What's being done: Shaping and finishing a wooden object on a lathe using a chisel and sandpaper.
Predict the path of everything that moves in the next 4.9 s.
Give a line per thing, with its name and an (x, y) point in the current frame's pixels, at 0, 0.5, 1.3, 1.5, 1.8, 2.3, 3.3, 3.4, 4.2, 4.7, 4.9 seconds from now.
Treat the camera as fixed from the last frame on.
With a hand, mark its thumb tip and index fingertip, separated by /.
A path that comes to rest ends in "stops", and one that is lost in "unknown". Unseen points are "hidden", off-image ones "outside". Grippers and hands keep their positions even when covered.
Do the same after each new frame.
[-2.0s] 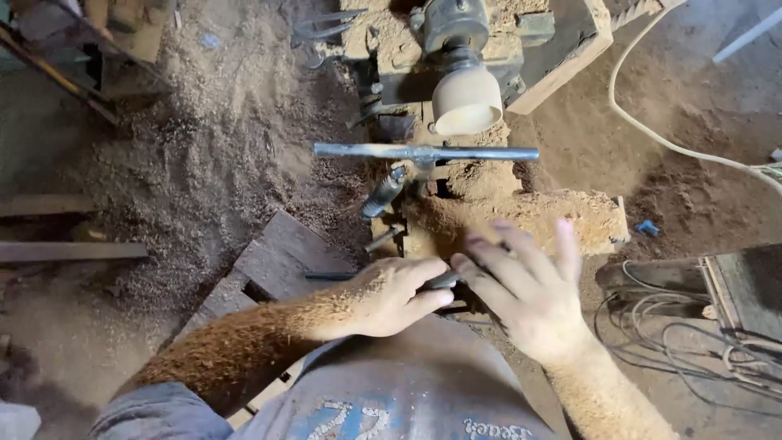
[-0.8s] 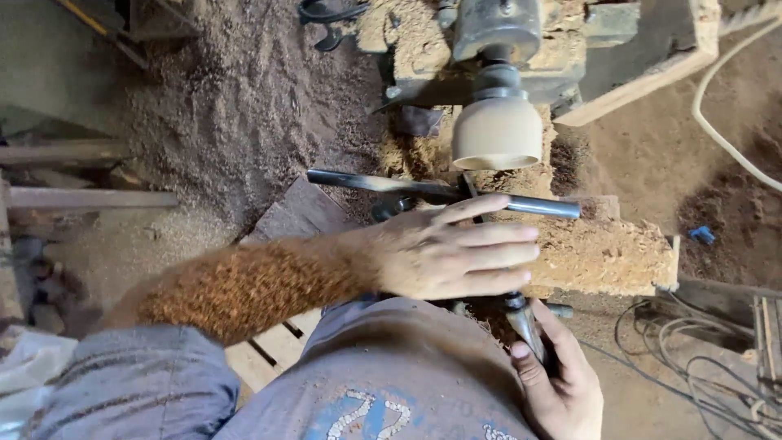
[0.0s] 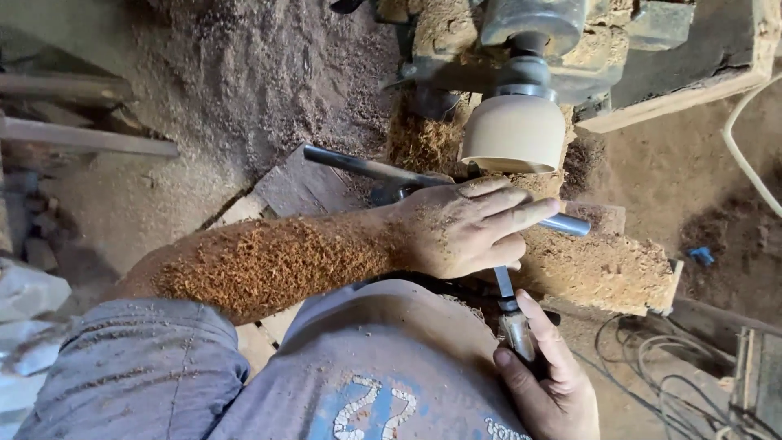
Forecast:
left hand: (526, 248)/(507, 235) (528, 254)/(514, 229) (533, 249)/(510, 226) (532, 250)/(512, 227) (534, 257)/(513, 226) (536, 261)/(513, 226) (527, 253)/(510, 227) (526, 257)/(506, 230) (528, 248)/(507, 229) (525, 251)/(511, 230) (525, 254)/(511, 231)
right hand: (497, 359)/(518, 297) (503, 351)/(522, 287) (503, 347)/(521, 283) (504, 349)/(522, 286) (503, 350)/(522, 287) (501, 355)/(520, 290) (496, 348)/(513, 283) (495, 347)/(513, 284) (494, 347)/(510, 282) (497, 350)/(512, 286) (498, 353)/(515, 287)

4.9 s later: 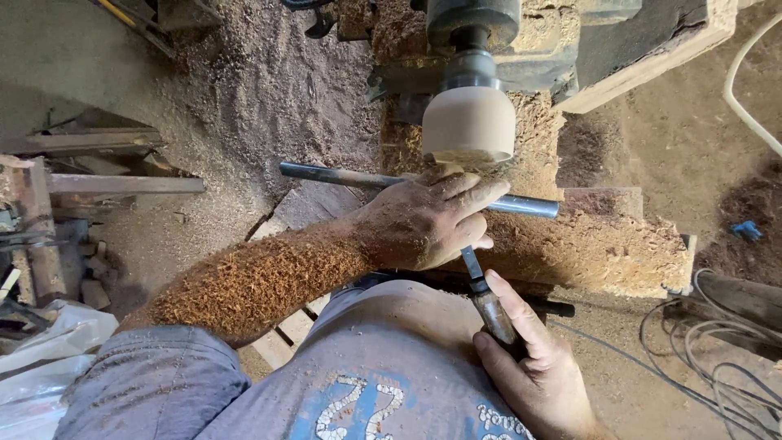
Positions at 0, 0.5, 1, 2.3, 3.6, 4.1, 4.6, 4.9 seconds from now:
left hand: (490, 241)/(474, 219) (489, 244)/(471, 221) (483, 239)/(476, 211) (485, 237)/(469, 219) (485, 241)/(464, 223) (479, 233)/(499, 184) (476, 243)/(461, 223) (475, 241)/(471, 215)

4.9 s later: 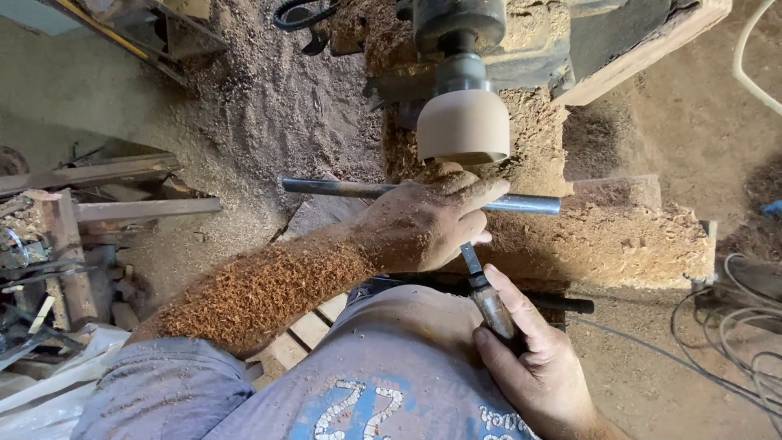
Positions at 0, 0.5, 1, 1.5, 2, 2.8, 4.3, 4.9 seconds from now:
left hand: (483, 244)/(477, 218) (492, 243)/(470, 228) (494, 243)/(474, 223) (488, 241)/(493, 211) (491, 241)/(474, 223) (493, 242)/(480, 219) (487, 242)/(465, 227) (492, 239)/(468, 224)

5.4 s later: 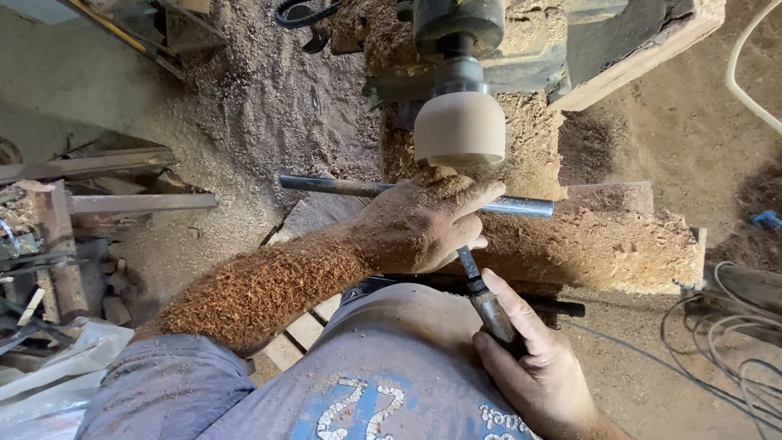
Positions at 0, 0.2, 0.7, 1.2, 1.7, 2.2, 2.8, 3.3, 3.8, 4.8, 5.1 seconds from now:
wood-handled flat chisel: (468, 262) (467, 263) (467, 264) (464, 258) (464, 258) (466, 262) (466, 264) (467, 265) (465, 263) (461, 279) (458, 278)
left hand: (483, 244)/(464, 226) (481, 243)/(458, 228) (483, 245)/(459, 230) (481, 240)/(468, 228) (482, 240)/(463, 227) (483, 243)/(467, 228) (482, 243)/(465, 224) (483, 243)/(461, 230) (480, 240)/(464, 228) (483, 261)/(455, 238) (480, 259)/(453, 236)
right hand: (480, 342)/(485, 275) (480, 344)/(486, 275) (482, 348)/(484, 281) (467, 335)/(481, 267) (467, 336)/(481, 267) (474, 341)/(482, 271) (479, 345)/(484, 277) (479, 349)/(484, 279) (471, 340)/(482, 273) (471, 360)/(483, 294) (464, 357)/(480, 292)

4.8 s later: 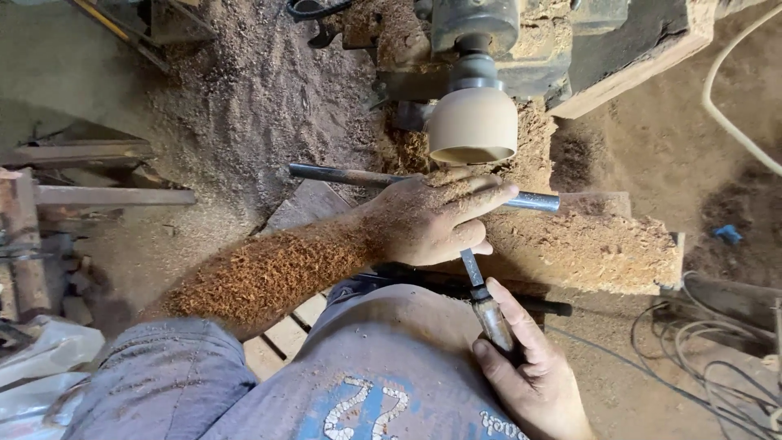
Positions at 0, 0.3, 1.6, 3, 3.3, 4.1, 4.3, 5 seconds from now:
left hand: (495, 249)/(469, 227) (491, 248)/(465, 226) (483, 240)/(487, 218) (481, 234)/(503, 190) (484, 235)/(504, 189) (480, 232)/(499, 189) (481, 233)/(499, 189) (470, 249)/(489, 217)
right hand: (478, 347)/(490, 283) (472, 345)/(488, 282) (468, 343)/(487, 283) (464, 345)/(484, 283) (466, 344)/(486, 283) (464, 343)/(485, 283) (464, 343)/(486, 283) (439, 357)/(470, 294)

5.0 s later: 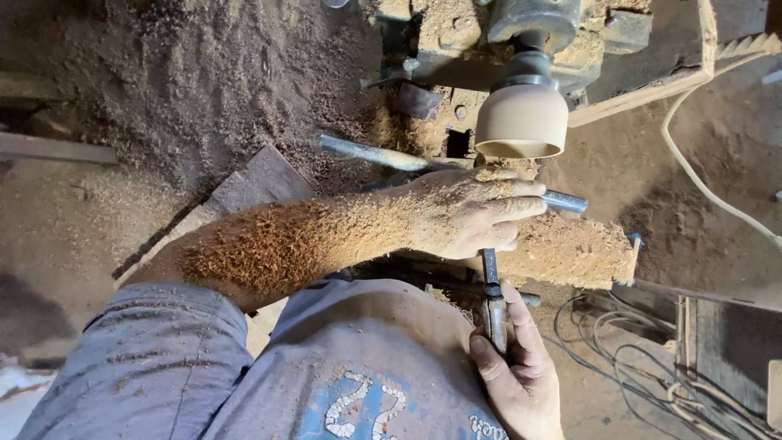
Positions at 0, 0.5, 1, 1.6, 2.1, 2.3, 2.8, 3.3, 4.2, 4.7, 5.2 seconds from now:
wood-handled flat chisel: (490, 268) (486, 274) (484, 321) (445, 304) (445, 300) stops
purple sandpaper piece: (419, 101) (419, 101) (419, 101) (419, 101) (419, 101) (419, 101) (419, 101) (419, 101) (404, 124) (412, 122) (393, 101)
left hand: (514, 243)/(538, 214) (523, 250)/(511, 247) (485, 307)/(477, 308) (350, 336)/(349, 331) (275, 259)/(275, 253) (298, 219)/(303, 220) (369, 165)/(364, 161) (381, 129)/(383, 126) (389, 125)/(390, 105) (399, 121)/(391, 104) (375, 102)/(383, 97)
right hand: (476, 345)/(503, 286) (483, 347)/(506, 287) (515, 369)/(510, 353) (472, 328)/(474, 313) (447, 315)/(465, 297) (437, 330)/(456, 313) (434, 379)/(450, 362) (420, 395)/(434, 373) (380, 349)/(397, 336) (379, 316)/(393, 302) (392, 322)/(407, 308)

